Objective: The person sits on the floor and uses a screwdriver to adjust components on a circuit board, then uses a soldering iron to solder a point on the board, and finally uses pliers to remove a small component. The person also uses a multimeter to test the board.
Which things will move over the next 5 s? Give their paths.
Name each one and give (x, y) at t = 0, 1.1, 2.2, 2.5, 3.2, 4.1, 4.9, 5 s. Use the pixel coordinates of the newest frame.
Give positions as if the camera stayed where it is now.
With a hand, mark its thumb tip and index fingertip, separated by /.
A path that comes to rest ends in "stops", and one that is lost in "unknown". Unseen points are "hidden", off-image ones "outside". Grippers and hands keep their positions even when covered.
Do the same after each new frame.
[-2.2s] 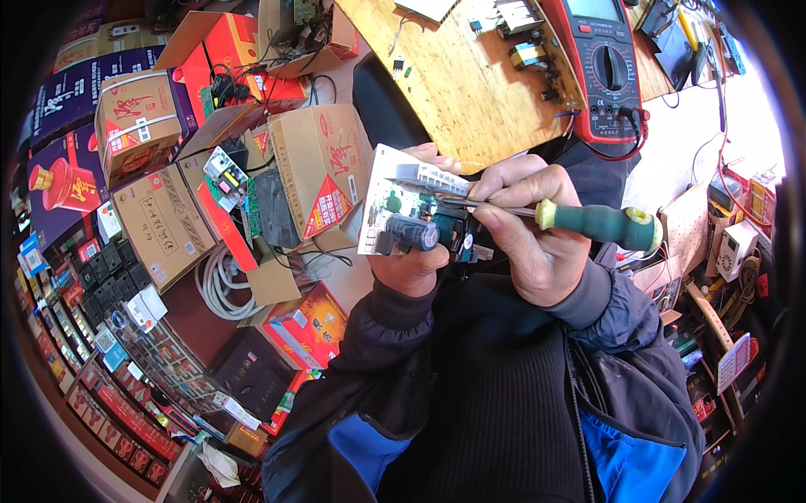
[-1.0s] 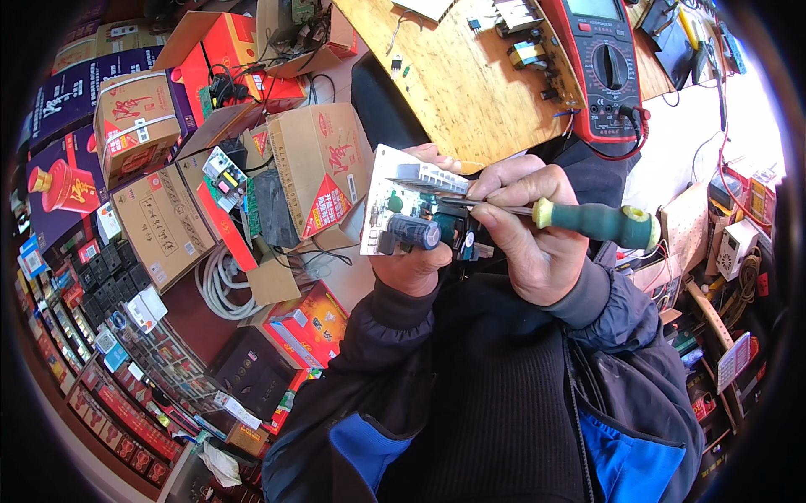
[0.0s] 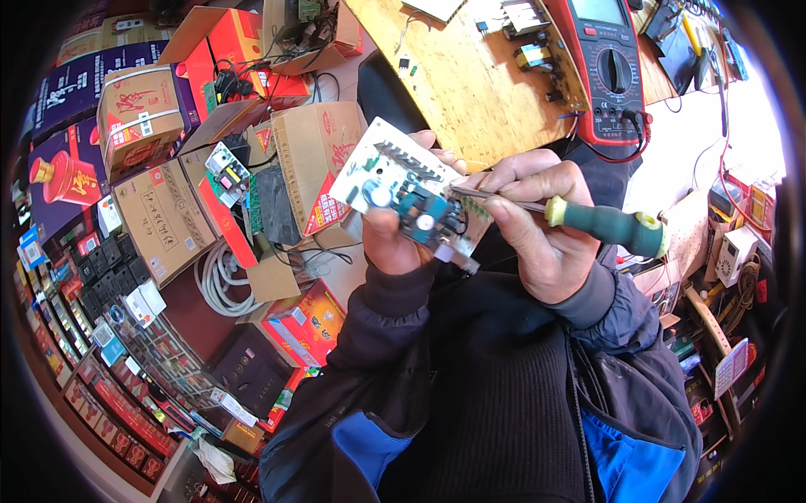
white circuit board with green underside: (413, 194) (435, 217) (431, 219) (432, 217) (433, 215) (412, 202) (391, 205) (388, 206)
green and yellow screwdriver: (573, 215) (543, 236) (525, 248) (525, 248) (537, 240) (545, 222) (556, 171) (533, 166)
left hand: (365, 222)/(421, 138) (358, 164)/(432, 134) (347, 167)/(422, 126) (354, 165)/(423, 127) (345, 164)/(419, 128) (341, 211)/(368, 124) (305, 214)/(333, 148) (305, 220)/(327, 151)
right hand: (488, 208)/(504, 197) (473, 227)/(481, 216) (461, 235)/(468, 227) (460, 236)/(467, 227) (470, 231)/(479, 221) (478, 217)/(485, 209) (507, 173)/(494, 168) (495, 175)/(477, 165)

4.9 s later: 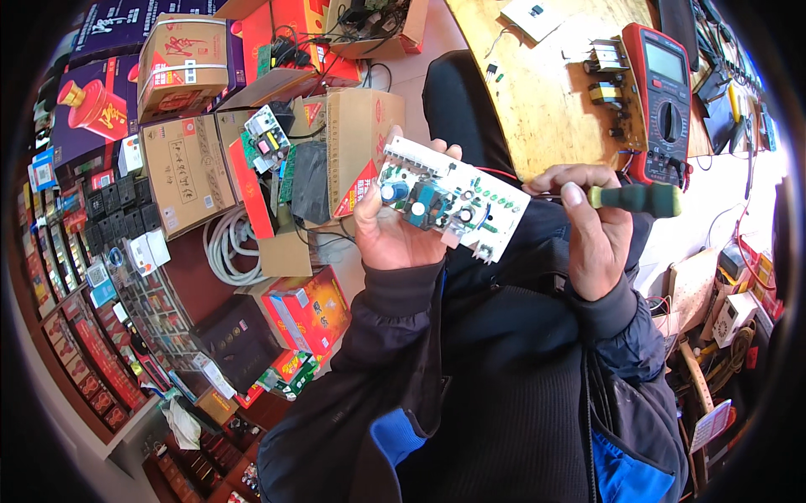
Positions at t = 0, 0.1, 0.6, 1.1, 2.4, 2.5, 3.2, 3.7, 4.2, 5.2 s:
white circuit board with green underside: (450, 199) (447, 199) (448, 202) (476, 233) (480, 229) (480, 231) (483, 232) (482, 231) (481, 230) (420, 213)
green and yellow screwdriver: (611, 197) (591, 189) (542, 170) (549, 183) (560, 226) (557, 223) (556, 224) (555, 226) (556, 227) (639, 212)
left hand: (363, 189)/(401, 131) (363, 194)/(396, 133) (377, 206)/(394, 143) (427, 245)/(436, 211) (458, 235)/(446, 206) (461, 235)/(450, 206) (464, 235)/(454, 206) (462, 234)/(453, 205) (461, 235)/(453, 206) (372, 215)/(401, 179)
right hand: (568, 191)/(558, 184) (556, 191)/(542, 177) (508, 195)/(507, 178) (523, 208)/(516, 193) (529, 234)/(534, 211) (527, 233)/(531, 211) (525, 235)/(527, 212) (522, 239)/(524, 217) (525, 239)/(526, 219) (644, 209)/(625, 188)

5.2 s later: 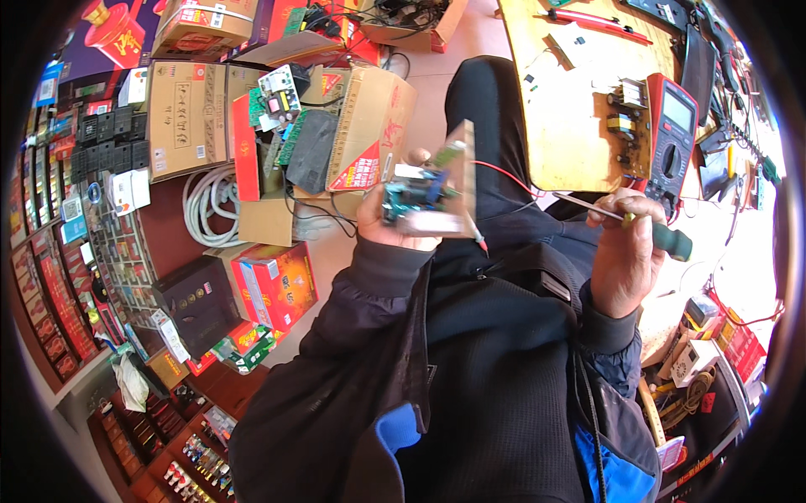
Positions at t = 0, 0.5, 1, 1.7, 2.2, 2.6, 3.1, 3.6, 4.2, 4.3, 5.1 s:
white circuit board with green underside: (438, 191) (338, 160) (321, 165) (311, 164) (322, 157) (345, 145) (484, 136) (508, 138) (536, 148) (539, 150) (517, 144)
green and yellow screwdriver: (637, 226) (617, 225) (614, 226) (605, 221) (605, 220) (592, 212) (570, 178) (583, 146) (599, 154) (602, 154) (593, 129)
left hand: (393, 182)/(425, 156) (369, 158)/(388, 145) (357, 160)/(380, 143) (349, 163)/(373, 146) (357, 157)/(387, 141) (363, 155)/(403, 134) (424, 149)/(434, 120) (469, 140)/(469, 120) (500, 152)/(504, 126) (502, 153)/(506, 127) (478, 151)/(482, 124)
right hand: (643, 224)/(628, 205) (617, 223)/(602, 207) (609, 221)/(599, 205) (592, 216)/(591, 199) (583, 217)/(594, 199) (577, 219)/(579, 189) (558, 198)/(555, 159) (559, 221)/(565, 167) (578, 198)/(568, 151) (578, 198)/(569, 153) (588, 190)/(585, 138)

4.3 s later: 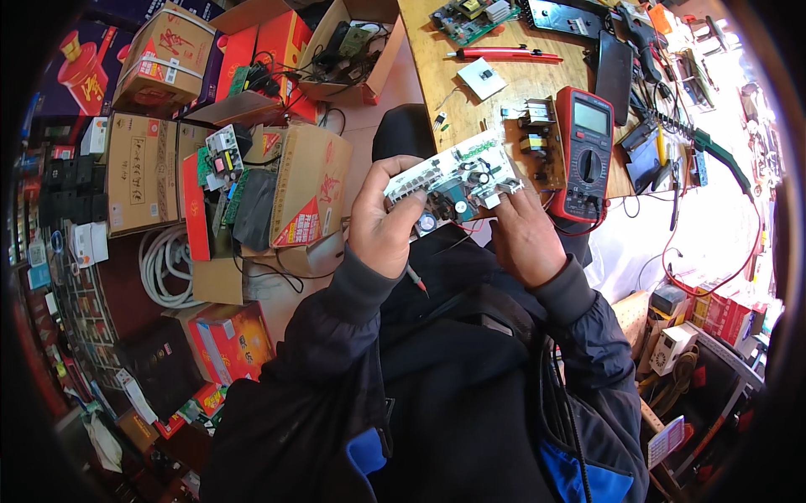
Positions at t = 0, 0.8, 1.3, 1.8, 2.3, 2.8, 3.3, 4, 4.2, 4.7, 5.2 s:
white circuit board with green underside: (453, 184) (433, 181) (434, 183) (452, 189) (456, 184) (456, 185) (459, 182) (459, 179) (461, 179) (456, 182) (464, 181)
green and yellow screwdriver: (518, 176) (504, 155) (510, 173) (520, 169) stops
green soldering iron with red cord: (709, 143) (709, 143) (709, 143) (709, 143) (709, 143) (721, 144) (742, 168) (757, 235) (730, 233) (668, 236) (680, 271)
left hand: (418, 192)/(421, 167) (396, 194)/(399, 168) (396, 204)/(397, 175) (413, 215)/(412, 185) (449, 225)/(423, 176) (457, 222)/(431, 175) (460, 218)/(430, 172) (453, 217)/(427, 170) (458, 218)/(432, 170) (442, 226)/(401, 168) (356, 217)/(346, 191)
right hand: (504, 222)/(488, 182) (513, 213)/(500, 165) (520, 234)/(512, 182) (637, 231)/(649, 204) (713, 144)/(710, 129) (723, 135)/(716, 130) (743, 160)/(740, 150) (761, 257)/(758, 230) (738, 267)/(738, 221) (687, 255)/(682, 212) (690, 292)/(689, 255)

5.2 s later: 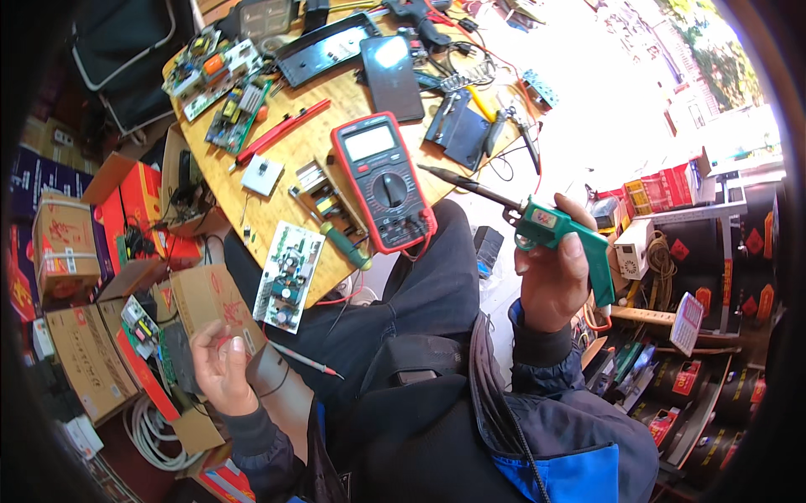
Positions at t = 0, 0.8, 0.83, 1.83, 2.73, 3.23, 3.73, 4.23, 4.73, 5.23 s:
white circuit board with green underside: (288, 277) (288, 277) (288, 277) (288, 277) (288, 277) (288, 277) (288, 277) (288, 277) (295, 270) (278, 299)
green soldering iron with red cord: (544, 226) (468, 277) (467, 277) (612, 115) (557, 53) (522, 59) (510, 60) stops
black-handled metal pliers: (516, 128) (516, 128) (516, 128) (516, 128) (516, 128) (516, 128) (513, 121) (536, 130) (548, 180) (411, 231)
left hand: (234, 344)/(218, 328) (448, 304)/(456, 270) (449, 304)/(458, 269) (460, 295)/(478, 266) (329, 315)/(360, 289) (321, 313)/(349, 288) (309, 319)/(337, 294) (262, 324)/(239, 296) (320, 303)/(265, 272) (292, 330)/(246, 285)
right hand: (574, 235)/(558, 194) (463, 319)/(499, 270) (459, 318)/(497, 272) (616, 129)/(610, 110) (566, 47)/(554, 49) (526, 53)/(516, 56) (521, 145)/(535, 120) (549, 149)/(545, 148) (572, 219)/(553, 200) (449, 310)/(458, 283)

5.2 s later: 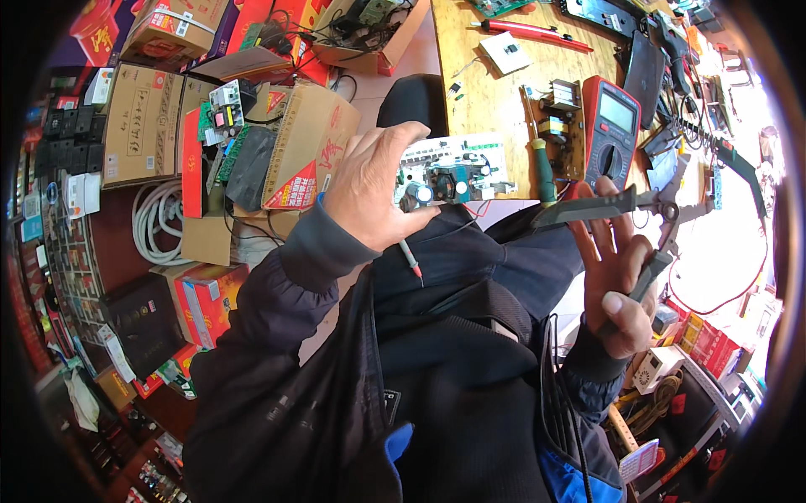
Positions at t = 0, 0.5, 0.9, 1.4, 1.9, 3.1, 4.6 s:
white circuit board with green underside: (451, 170) (454, 178) (451, 176) (456, 177) (458, 175) (469, 173) (481, 168)
black-handled metal pliers: (650, 216) (596, 191) (531, 169) (523, 160) (522, 159) (533, 146) (539, 150)
left hand: (426, 207)/(425, 133) (431, 209)/(435, 138) (430, 205)/(434, 136) (432, 203)/(439, 135) (437, 205)/(443, 137) (444, 201)/(450, 143) (455, 201)/(463, 134)
right hand: (617, 299)/(627, 282) (615, 240)/(626, 167) (575, 191)/(556, 140) (568, 172)/(542, 127) (570, 173)/(549, 131) (577, 162)/(556, 120) (576, 168)/(560, 130)

